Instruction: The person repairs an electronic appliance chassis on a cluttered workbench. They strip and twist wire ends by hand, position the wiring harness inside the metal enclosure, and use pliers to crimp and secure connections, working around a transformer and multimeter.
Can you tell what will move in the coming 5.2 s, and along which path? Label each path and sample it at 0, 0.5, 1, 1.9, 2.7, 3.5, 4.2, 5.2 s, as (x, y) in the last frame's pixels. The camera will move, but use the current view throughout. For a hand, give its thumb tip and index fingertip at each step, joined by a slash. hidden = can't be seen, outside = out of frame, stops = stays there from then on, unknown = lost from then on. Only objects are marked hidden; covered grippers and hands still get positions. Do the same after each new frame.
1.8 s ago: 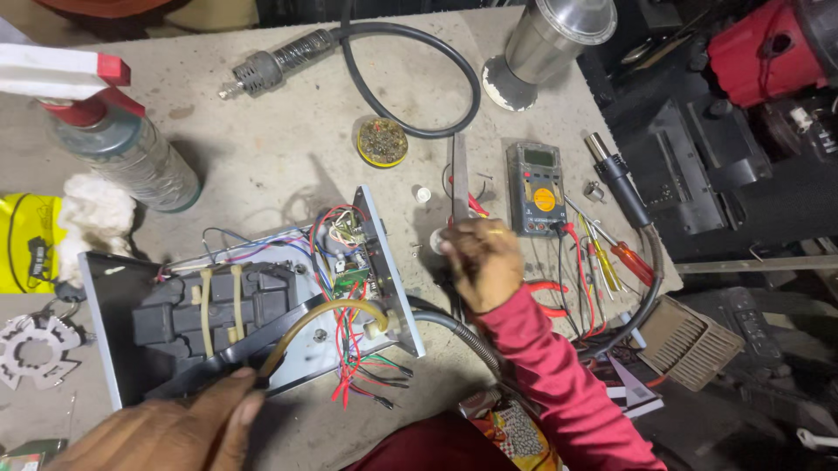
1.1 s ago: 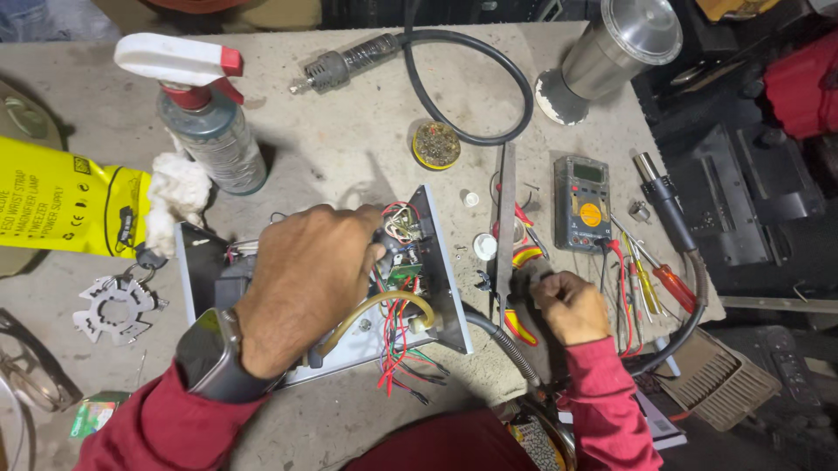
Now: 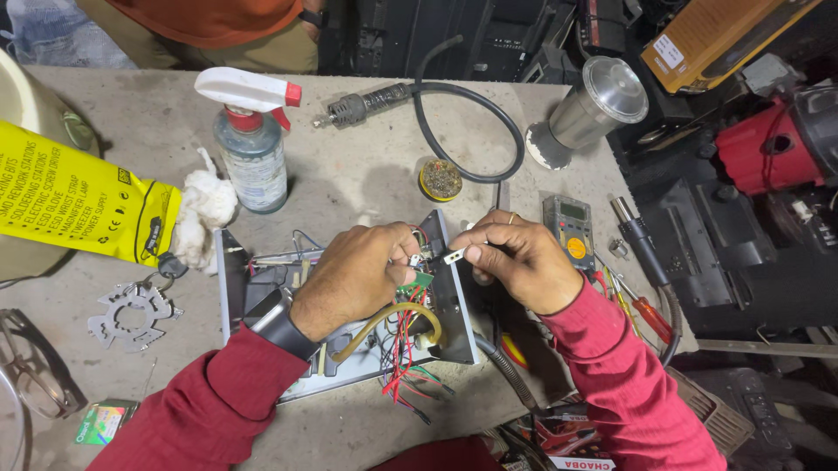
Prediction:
small silver metal plate: (456, 255) (430, 255) (426, 250) (420, 254) (421, 248) (423, 248) (419, 249) (417, 233)
left hand: (406, 272)/(409, 257) (405, 274)/(414, 259) (407, 270)/(410, 266) (408, 279)/(404, 273) (411, 269)/(411, 261) (410, 269)/(404, 244) (407, 266)/(400, 246) (404, 253)/(409, 244)
right hand: (466, 255)/(456, 249) (435, 259)/(433, 233) (430, 255)/(439, 224) (496, 274)/(497, 270) (447, 257)/(449, 250) (427, 256)/(446, 229) (424, 252)/(443, 225) (437, 238)/(454, 221)

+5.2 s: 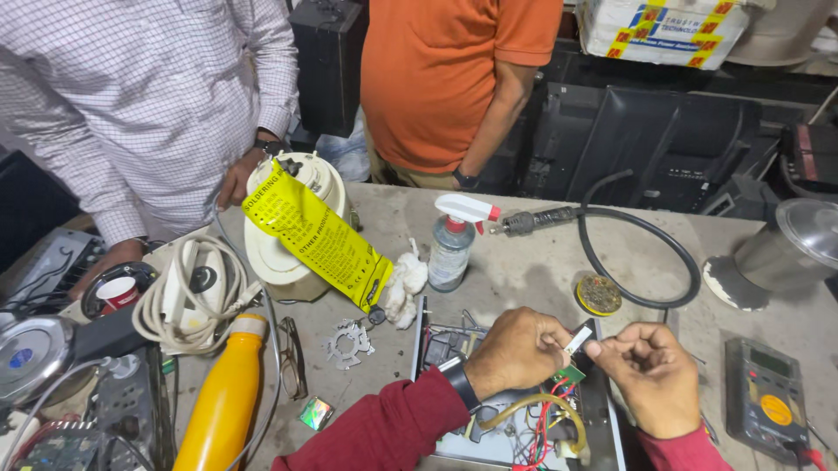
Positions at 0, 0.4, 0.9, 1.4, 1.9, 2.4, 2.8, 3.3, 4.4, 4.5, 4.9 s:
small silver metal plate: (577, 340) (571, 348) (572, 342) (576, 336) (571, 326) (569, 322) (573, 324) (572, 327) (568, 322) stops
left hand: (563, 356)/(569, 349) (559, 365)/(558, 357) (557, 359)/(561, 357) (566, 353)/(566, 346) (555, 344)/(555, 340) (558, 343)/(557, 341) (554, 347)/(556, 339) (549, 345)/(555, 341) stops
right hand: (597, 351)/(617, 338) (651, 409)/(652, 405) (611, 408)/(615, 408) (579, 359)/(582, 357) (574, 348)/(579, 340) (572, 343)/(578, 331) (565, 341)/(568, 324) (577, 355)/(571, 327) stops

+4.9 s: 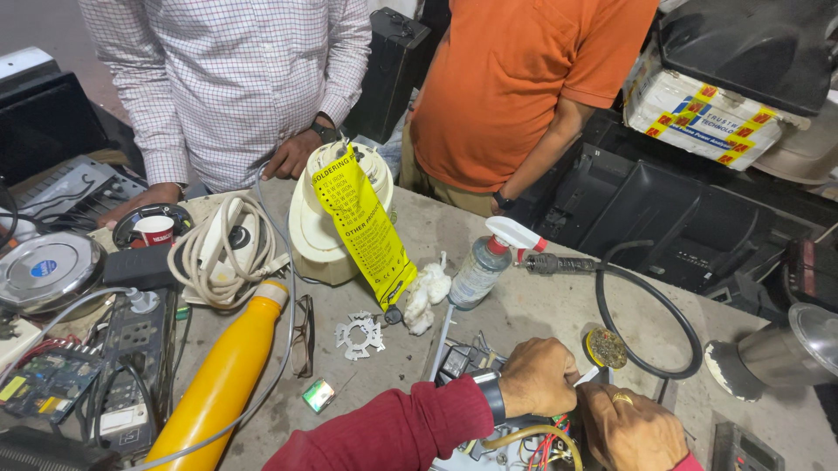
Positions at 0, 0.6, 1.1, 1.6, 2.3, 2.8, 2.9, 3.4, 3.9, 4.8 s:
left hand: (563, 393)/(567, 392) (565, 388)/(571, 389) (567, 385)/(576, 383) (564, 387)/(566, 391) (567, 388)/(574, 386) (569, 388)/(571, 389) (574, 392)/(574, 388) (574, 385)/(580, 381) (576, 398)/(581, 395) (573, 404)/(579, 402)
right hand: (587, 412)/(586, 384) (585, 398)/(592, 380) (582, 400)/(583, 376) (590, 409)/(584, 377) (590, 410)/(584, 376) (594, 409)/(591, 383) (589, 403)/(597, 393) (585, 391)/(600, 394) (585, 398)/(605, 419) (588, 396)/(607, 413)

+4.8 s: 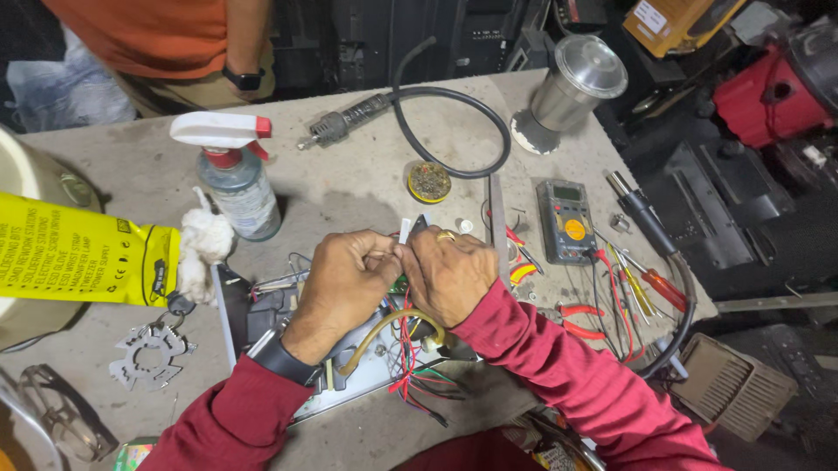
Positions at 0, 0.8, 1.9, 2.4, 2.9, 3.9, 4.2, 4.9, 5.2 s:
small silver metal plate: (405, 232) (402, 234) (405, 234) (405, 235) (408, 249) (408, 244) (407, 242) (410, 231) (418, 235)
left hand: (397, 261)/(403, 255) (397, 260)/(401, 251) (399, 259)/(400, 249) (398, 258)/(403, 250) (404, 271)/(405, 265) (404, 268)/(413, 269) (403, 266)/(409, 265) (397, 258)/(401, 250) (399, 261)/(394, 259)
right hand: (401, 250)/(424, 255) (416, 240)/(421, 241) (416, 264)/(406, 251) (424, 250)/(424, 242) (427, 247)/(420, 239) (427, 244)/(421, 235) (431, 236)/(421, 228) (429, 264)/(429, 250) (424, 261)/(423, 253)

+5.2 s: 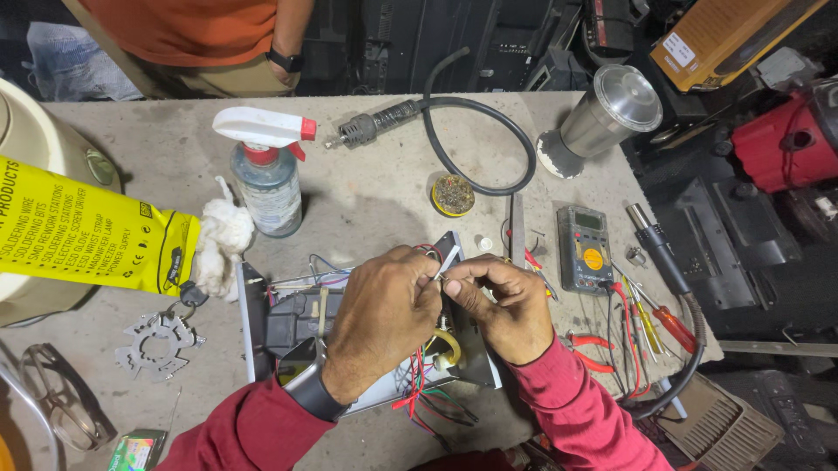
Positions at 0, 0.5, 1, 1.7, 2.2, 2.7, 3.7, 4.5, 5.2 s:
small silver metal plate: (448, 260) (445, 260) (445, 262) (444, 263) (447, 260) (449, 265) hidden (462, 279) (462, 278)
left hand: (427, 286)/(423, 284) (427, 285)/(416, 288) (431, 287)/(431, 277) (429, 290)/(430, 274) (428, 294)/(430, 276) (431, 301)/(430, 281) (433, 301)/(431, 287) (440, 305)/(445, 286) (445, 295)/(445, 283)
right hand: (451, 286)/(450, 278) (449, 288)/(451, 279) (451, 292)/(455, 280) (448, 288)/(452, 285) (457, 297)/(458, 279) (457, 303)/(454, 283) (456, 307)/(457, 295) (465, 272)/(463, 282) (469, 279)/(469, 270)

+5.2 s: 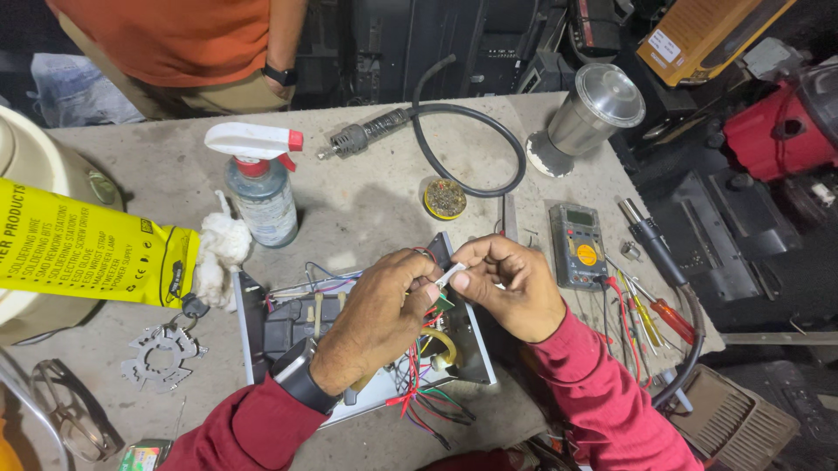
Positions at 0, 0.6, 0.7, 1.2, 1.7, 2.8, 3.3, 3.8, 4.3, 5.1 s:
small silver metal plate: (449, 275) (451, 253) (453, 254) (457, 247) (452, 279) (410, 278) (418, 279) (423, 287) (425, 288) (429, 293)
yellow-handled screwdriver: (642, 311) (642, 311) (642, 311) (642, 311) (642, 311) (643, 294) (680, 267) (487, 308) stops
left hand: (433, 293)/(433, 281) (435, 273)/(436, 264) (438, 273)/(428, 253) (438, 286)/(440, 273) (446, 296)/(446, 283) (409, 297)/(402, 291) (413, 289)/(413, 284) (420, 294)/(418, 288) (420, 296)/(421, 289) (423, 302)/(426, 297)
right hand: (457, 276)/(456, 267) (457, 265)/(453, 252) (459, 265)/(456, 255) (455, 260)/(454, 251) (461, 292)/(460, 287) (648, 299)/(655, 298) (672, 286)/(675, 280) (498, 327)/(498, 300) (504, 320)/(495, 305) (493, 328)/(495, 312)

